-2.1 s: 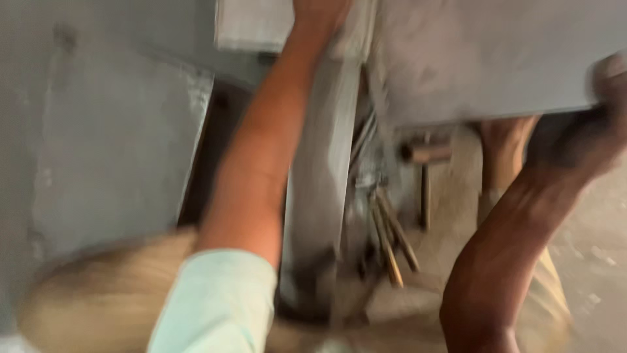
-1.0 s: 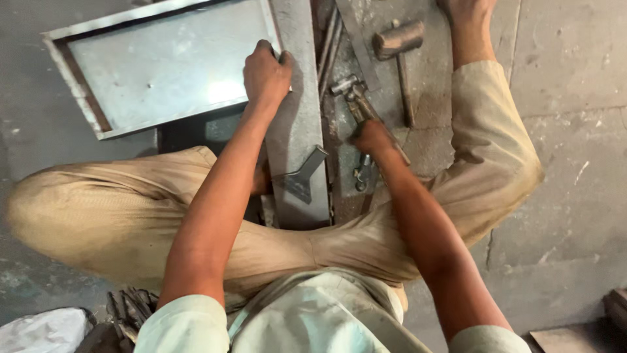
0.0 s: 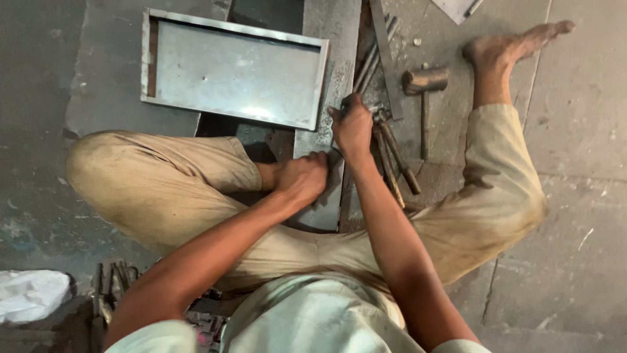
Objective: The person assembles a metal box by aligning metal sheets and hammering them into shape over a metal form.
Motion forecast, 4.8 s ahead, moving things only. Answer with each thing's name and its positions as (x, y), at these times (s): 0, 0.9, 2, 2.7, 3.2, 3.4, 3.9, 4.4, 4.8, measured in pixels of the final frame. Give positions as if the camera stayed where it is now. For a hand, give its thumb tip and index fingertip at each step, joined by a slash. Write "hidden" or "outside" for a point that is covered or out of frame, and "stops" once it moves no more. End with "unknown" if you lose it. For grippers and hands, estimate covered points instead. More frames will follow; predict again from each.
rectangular metal tray: (235, 71) (235, 71) (235, 71) (235, 71) (235, 71) (235, 71) (235, 71) (235, 71) (228, 87)
large ball-peen hammer: (397, 155) (420, 97) (297, 112) (360, 59) outside outside (344, 49) (364, 87) (401, 140)
wide flat chisel: (329, 162) (285, 109) (263, 118) (274, 90) (276, 82) (275, 84) (286, 76) (315, 199) (319, 203)
short flat steel bar: (345, 106) (328, 117) (328, 117) (328, 117) (328, 117) (328, 117) (328, 117) (347, 113) (365, 158)
left hand: (326, 166)/(317, 158) (317, 100)/(307, 107) (309, 112)/(300, 114) (303, 85)/(297, 94) (307, 91)/(303, 92) (306, 89)/(302, 90) (314, 78)/(305, 79) (314, 196)/(307, 188) (251, 142)/(241, 110)
right hand: (333, 108)/(347, 100) (405, 117)/(410, 109) (293, 110)/(318, 81) (362, 98)/(391, 72) (288, 84)/(286, 38) (290, 6)/outside (362, 87)/(374, 68) (343, 90)/(363, 83) (386, 141)/(399, 139)

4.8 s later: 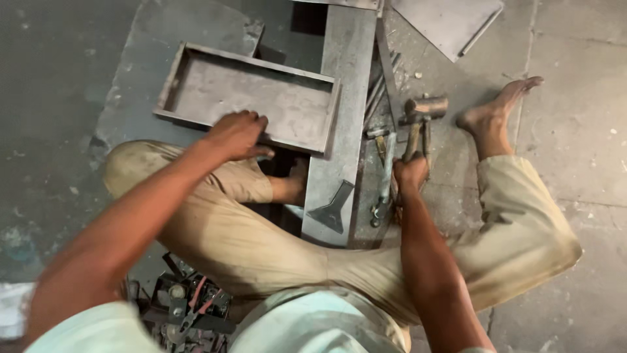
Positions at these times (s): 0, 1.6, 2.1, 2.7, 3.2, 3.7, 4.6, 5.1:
rectangular metal tray: (249, 98) hidden hidden (530, 108) (491, 66) (457, 69) (457, 66) (520, 83)
square metal sheet with folded edges: (338, 3) hidden hidden outside (304, 62) (301, 57) (298, 53) (296, 50)
large ball-peen hammer: (411, 152) (389, 127) (359, 197) (365, 228) stops
right hand: (397, 153)/(409, 151) (388, 136)/(379, 118) (356, 207)/(352, 180) (473, 182)/(487, 161) (473, 109)/(474, 97) (438, 106)/(439, 95) (437, 104)/(436, 95) (504, 105)/(498, 98)

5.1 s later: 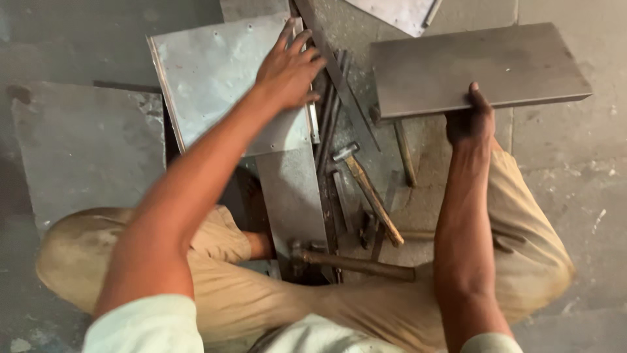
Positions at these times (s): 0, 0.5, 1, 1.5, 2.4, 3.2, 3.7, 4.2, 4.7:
rectangular metal tray: (478, 71) (499, 74) stops
square metal sheet with folded edges: (235, 86) (252, 62) (257, 58) (279, 121) (265, 106) (246, 171) (247, 180) (218, 113) (218, 111)
large ball-peen hammer: (351, 264) (351, 264) (379, 199) (411, 63) (434, 121) (524, 261) (460, 247) (377, 209) (348, 220)
left hand: (318, 99)/(316, 60) (308, 24)/outside (286, 1)/outside (286, 45)/(250, 43) (289, 25)/(236, 18) (265, 195)/(202, 168) (281, 218)/(206, 194) (257, 120)/(176, 108) (269, 107)/(216, 82)
right hand: (472, 89)/(465, 81) (359, 238)/(364, 224) (377, 223)/(381, 209) (397, 89)/(404, 89) (417, 133)/(417, 128) (461, 283)/(484, 242) (442, 273)/(463, 237) (381, 236)/(389, 195) (475, 95)/(464, 90)

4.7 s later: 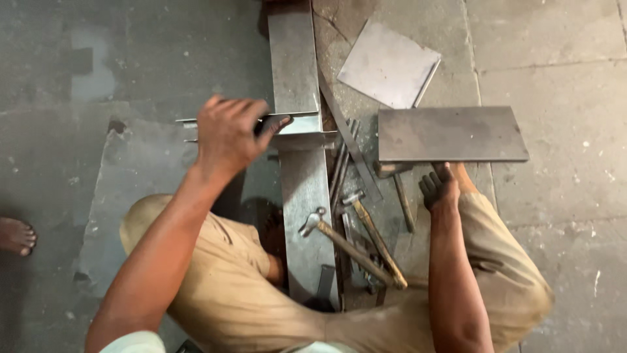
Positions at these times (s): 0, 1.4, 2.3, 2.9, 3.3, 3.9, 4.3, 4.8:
rectangular metal tray: (451, 134) (379, 108) (340, 127) (292, 89) stops
square metal sheet with folded edges: (265, 131) (250, 144) (150, 79) (293, 99) (291, 79) (292, 73) stops
square metal sheet with one lip: (389, 65) (389, 65) (389, 65) (389, 65) (392, 80) (424, 107) (246, 166) (260, 192)
large ball-peen hammer: (348, 248) (348, 248) (348, 248) (348, 248) (348, 248) (348, 248) (352, 254) (357, 260)
left hand: (294, 121)/(267, 113) (335, 113)/(319, 98) (188, 115)/(146, 94) (318, 168)/(314, 154) (314, 157)/(318, 144) (231, 169)/(210, 156) (218, 232)/(208, 219) (313, 181)/(300, 186)
right hand: (442, 163)/(435, 161) (398, 159)/(406, 140) (356, 156)/(351, 146) (423, 126)/(437, 111) (424, 111)/(431, 115) (480, 139)/(480, 137) (302, 174)/(305, 169) (349, 273)/(352, 249)

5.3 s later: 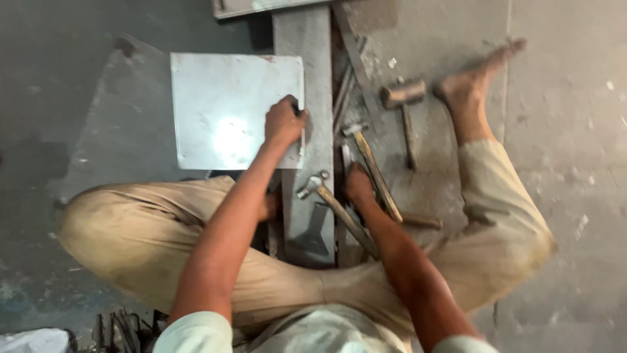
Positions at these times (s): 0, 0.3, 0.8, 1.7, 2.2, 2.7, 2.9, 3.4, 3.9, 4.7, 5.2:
square metal sheet with one lip: (238, 112) (236, 110) (243, 129) (182, 143) stops
large ball-peen hammer: (341, 214) (341, 214) (341, 214) (364, 162) (339, 71) (311, 74) (305, 59) (284, 13) (278, 100) (297, 119) (307, 113)
wide flat chisel: (312, 233) (312, 233) (312, 233) (252, 85) (300, 87) (303, 90) (300, 94) (286, 91) (281, 109) (272, 132) (285, 118)
short flat steel bar: (347, 160) (363, 101) (299, 129) stops
left hand: (306, 110)/(296, 106) (303, 106)/(294, 105) (299, 112)/(299, 107) (272, 92)/(260, 81) (315, 88)/(296, 68) (315, 94)/(302, 81) (316, 94)/(307, 89) (309, 94)/(301, 88) (303, 111)/(295, 104) (295, 120)/(286, 113) (310, 111)/(300, 111)
right hand: (345, 173)/(352, 162) (355, 135)/(364, 124) (332, 136)/(347, 110) (335, 178)/(347, 156) (342, 104)/(357, 83) (320, 69)/(313, 45) (289, 38)/outside (318, 70)/(318, 26) (287, 125)/(282, 61) (308, 110)/(299, 90) (322, 133)/(325, 118)

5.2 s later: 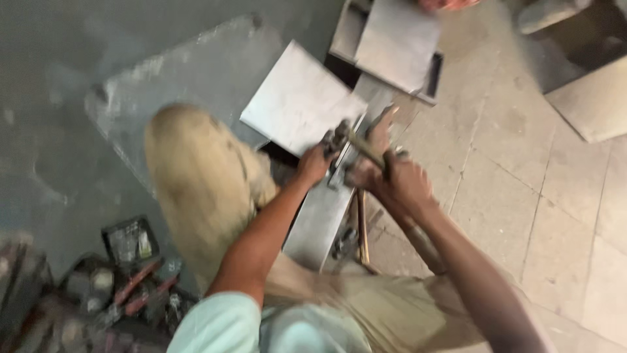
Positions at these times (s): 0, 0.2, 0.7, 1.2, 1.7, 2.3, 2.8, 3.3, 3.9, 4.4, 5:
rectangular metal tray: (387, 49) (387, 49) (387, 49) (387, 49) (387, 49) (387, 49) (387, 49) (387, 49) (365, 34) (386, 43) (426, 60)
square metal sheet with folded edges: (398, 41) (398, 41) (398, 41) (398, 41) (398, 41) (398, 41) (398, 41) (398, 41) (372, 19) hidden hidden
square metal sheet with one lip: (304, 105) (304, 105) (304, 105) (348, 76) (349, 66) (354, 66) (363, 77) outside (407, 17) (396, 25) (464, 57)
large ball-peen hammer: (372, 153) (395, 151) (397, 134) (392, 161) (397, 136) (389, 128) (376, 196) (398, 212) stops
wide flat chisel: (331, 145) (343, 132) (340, 204) (339, 185) stops
short flat steel bar: (341, 169) (341, 169) (381, 131) (387, 158) (393, 185) stops
left hand: (337, 150)/(326, 146) (349, 139)/(336, 134) (332, 193)/(317, 188) (336, 131)/(348, 91) (337, 129)/(349, 90) (340, 125)/(352, 86) (361, 120)/(352, 106) (390, 54)/(391, 48) (368, 70)/(369, 55) (350, 49)/(358, 29) (431, 60)/(445, 42)
right hand: (378, 171)/(381, 162) (379, 168)/(388, 168) (374, 141)/(390, 142) (374, 170)/(380, 172) (377, 142)/(378, 146) (372, 141)/(375, 145) (377, 189)/(385, 183) (458, 170)/(465, 155) (466, 174)/(477, 166) (453, 218)/(467, 217) (473, 297)/(474, 302)

